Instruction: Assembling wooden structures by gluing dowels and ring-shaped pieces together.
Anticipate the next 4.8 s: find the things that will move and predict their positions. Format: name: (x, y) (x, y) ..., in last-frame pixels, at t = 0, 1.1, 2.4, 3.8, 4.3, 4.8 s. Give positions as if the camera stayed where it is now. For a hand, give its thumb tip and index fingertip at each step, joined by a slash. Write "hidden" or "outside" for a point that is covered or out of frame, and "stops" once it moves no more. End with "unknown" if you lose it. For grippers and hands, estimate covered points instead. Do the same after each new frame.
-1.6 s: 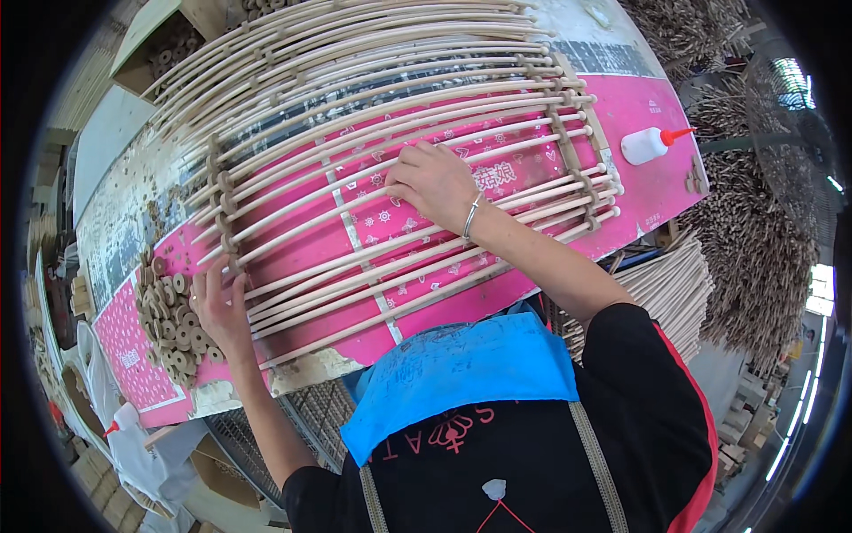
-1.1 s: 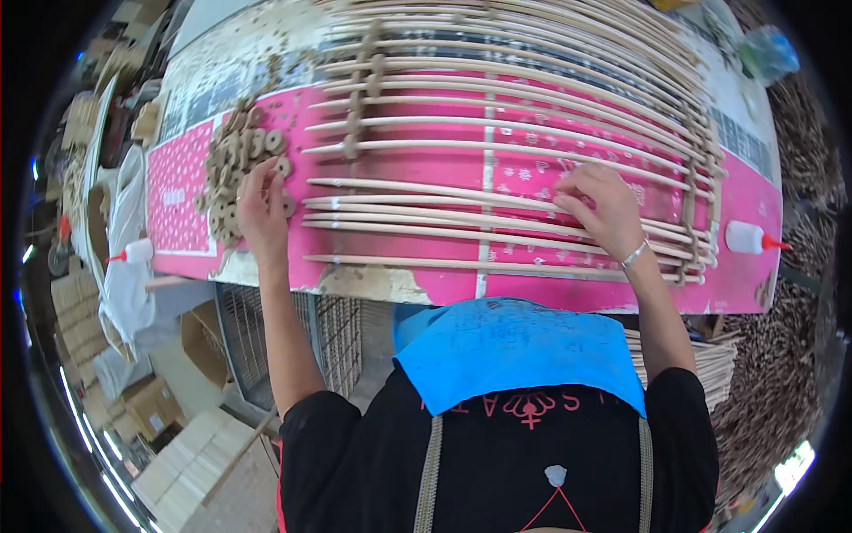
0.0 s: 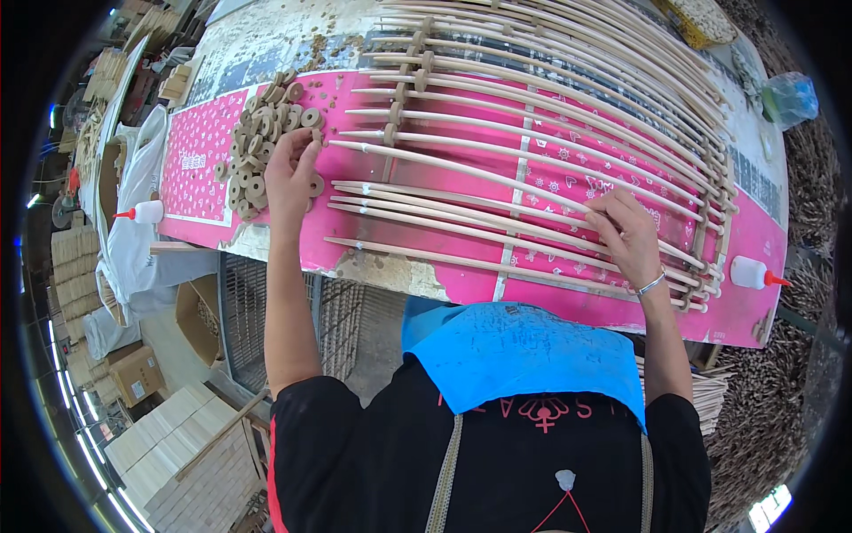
long wooden dowel: (524, 188) (538, 176) (529, 177) hidden hidden hidden
long wooden dowel: (516, 224) (516, 224) (516, 224) (522, 210) (521, 200) (522, 201)
brown ring disc: (317, 137) (351, 141) (376, 156) hidden hidden hidden
brown ring disc: hidden hidden hidden (314, 183) (319, 166) (337, 167)
left hand: (317, 143)/(315, 131) (341, 147)/(313, 114) (376, 169)/(374, 143) (306, 193)/(306, 168) (315, 178)/(312, 166) (334, 181)/(328, 169)
right hand: (591, 216)/(592, 208) (581, 191)/(584, 184) (577, 194)/(582, 186) (575, 223)/(577, 213) stops

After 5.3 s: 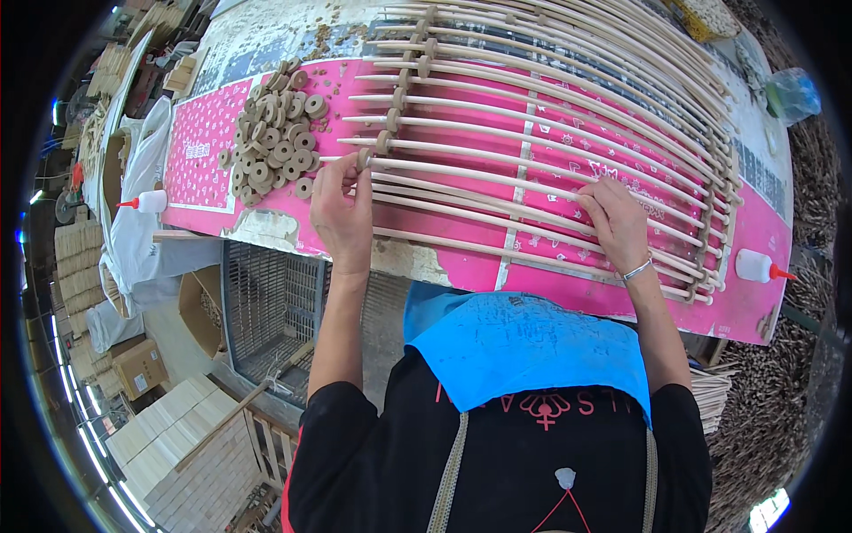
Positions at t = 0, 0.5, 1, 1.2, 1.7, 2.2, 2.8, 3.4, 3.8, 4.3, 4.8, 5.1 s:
long wooden dowel: (524, 184) (524, 186) (551, 131) (553, 124) stops
long wooden dowel: (522, 209) (522, 209) (522, 209) (522, 209) (522, 209) (522, 209) (523, 202) (525, 194) (525, 192) (526, 188) (528, 217) (543, 197)
brown ring disc: (363, 160) (379, 166) (406, 100) (426, 90) stops
brown ring disc: hidden hidden hidden hidden hidden (307, 140) (325, 155) (327, 158) (337, 158) (370, 160) (353, 178) (371, 164)
left hand: (367, 173)/(360, 159) (383, 178)/(376, 163) (354, 167)/(337, 144) (349, 175)/(337, 153) (304, 163)/(291, 142) (310, 147)/(301, 127) (320, 160)/(317, 152) (323, 163)/(319, 156) (335, 165)/(330, 156) (371, 172)/(365, 162) stops
right hand: (579, 201)/(586, 194) (575, 201)/(582, 196) (611, 160)/(616, 154) (615, 155)/(619, 148) (611, 146)/(615, 138) (587, 196)/(590, 186) (570, 226)/(577, 218) (582, 218)/(588, 210) (580, 215)/(587, 205) (572, 204)/(580, 198) (553, 201)/(559, 198) (560, 204)/(570, 194)

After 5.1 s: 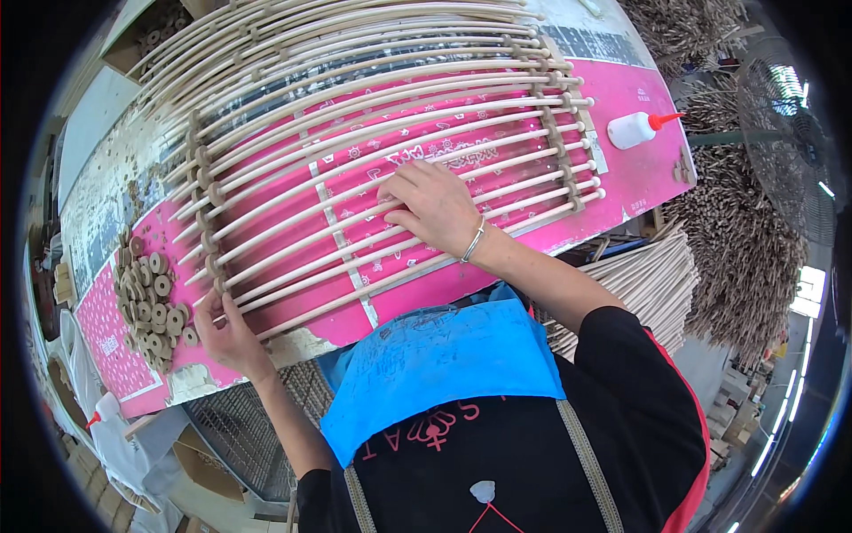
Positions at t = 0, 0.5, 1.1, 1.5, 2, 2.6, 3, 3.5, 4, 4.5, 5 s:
long wooden dowel: (373, 213) (359, 203) (326, 94) (329, 96) (319, 107) hidden hidden hidden hidden hidden hidden
long wooden dowel: (379, 237) (379, 237) (379, 237) (379, 237) (379, 237) (362, 235) (344, 215) (316, 187) (293, 312) (306, 318) (318, 300)
brown ring disc: (220, 286) (208, 288) (207, 154) (213, 152) (217, 166) hidden hidden hidden hidden hidden hidden
brown ring disc: hidden hidden hidden hidden hidden (175, 327) (248, 348) (252, 380) (225, 437) (220, 438) (215, 402)
left hand: (224, 296)/(217, 292) (213, 304)/(190, 294) (207, 308)/(189, 296) (199, 324)/(185, 313) (181, 339)/(168, 333) (186, 328)/(170, 326) (243, 359)/(237, 348) (257, 387)/(251, 371) (231, 446)/(225, 430) (227, 452)/(221, 428) (221, 415)/(218, 397)
right hand: (386, 213)/(387, 197) (397, 193)/(399, 184) (404, 61)/(406, 53) (393, 63)/(395, 55) (396, 75)/(395, 67) (406, 227)/(402, 215) (404, 203)/(402, 199) (390, 177)/(388, 173) (377, 270)/(377, 264) (379, 299)/(372, 293) (391, 279)/(384, 272)

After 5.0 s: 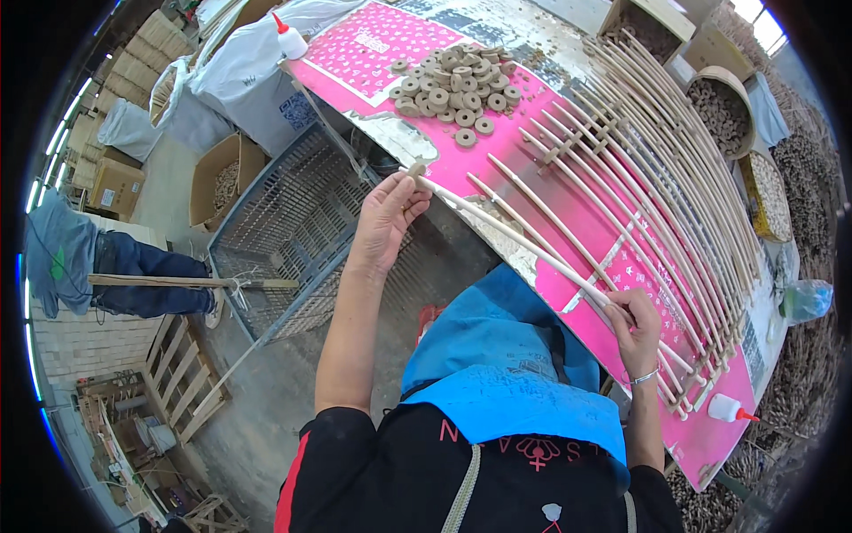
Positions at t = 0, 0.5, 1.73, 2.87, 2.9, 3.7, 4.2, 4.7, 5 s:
white glue bottle with red nozzle: (727, 409) (727, 409) hidden (701, 301) (684, 285) (517, 186) (522, 188) (523, 193) (579, 222)
long wooden dowel: (549, 257) (573, 252) (570, 272) (579, 259) (577, 259) (571, 263) (569, 261) (564, 263) (564, 273)
brown ring disc: (417, 171) (455, 174) hidden (457, 173) (458, 173) (460, 196) (462, 195) (458, 195) (468, 199)
left hand: (407, 179)/(419, 174) (449, 177)/(455, 170) (423, 159)/(440, 171) (435, 163)/(454, 162) (438, 162)/(457, 162) (445, 180)/(466, 181) stops
right hand: (607, 306)/(611, 299) (623, 284)/(625, 281) (646, 364)/(650, 358) (692, 319)/(711, 300) (669, 312)/(693, 283) (571, 238)/(567, 194) (567, 239)/(563, 198) (566, 246)/(562, 203) (582, 272)/(593, 226)

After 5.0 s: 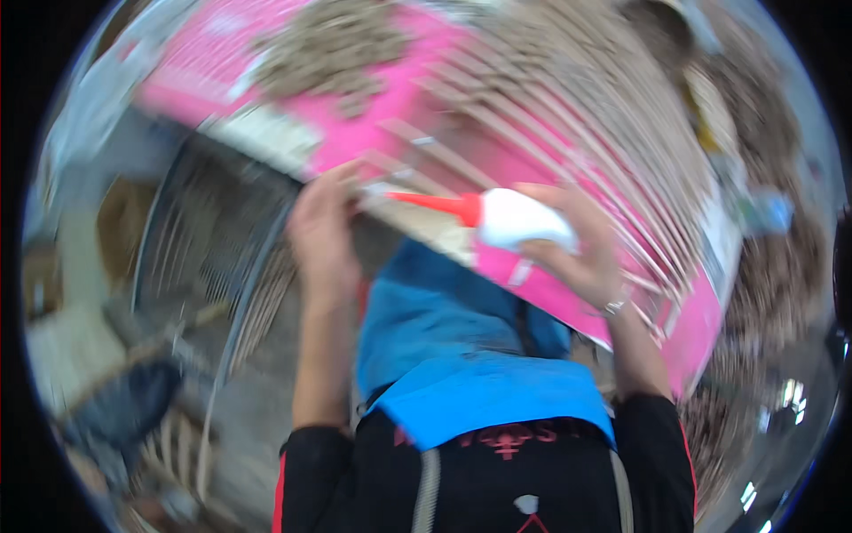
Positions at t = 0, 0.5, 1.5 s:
white glue bottle with red nozzle: (516, 220) (699, 314) hidden
long wooden dowel: (494, 234) (505, 233) (509, 225)
brown ring disc: (357, 191) (272, 184) (361, 189)
left hand: (327, 179)/(345, 166) (260, 176)/(272, 157) (339, 184)/(365, 169)
right hand: (521, 250)/(524, 191) (698, 310)/(704, 312) (609, 262)/(608, 257)

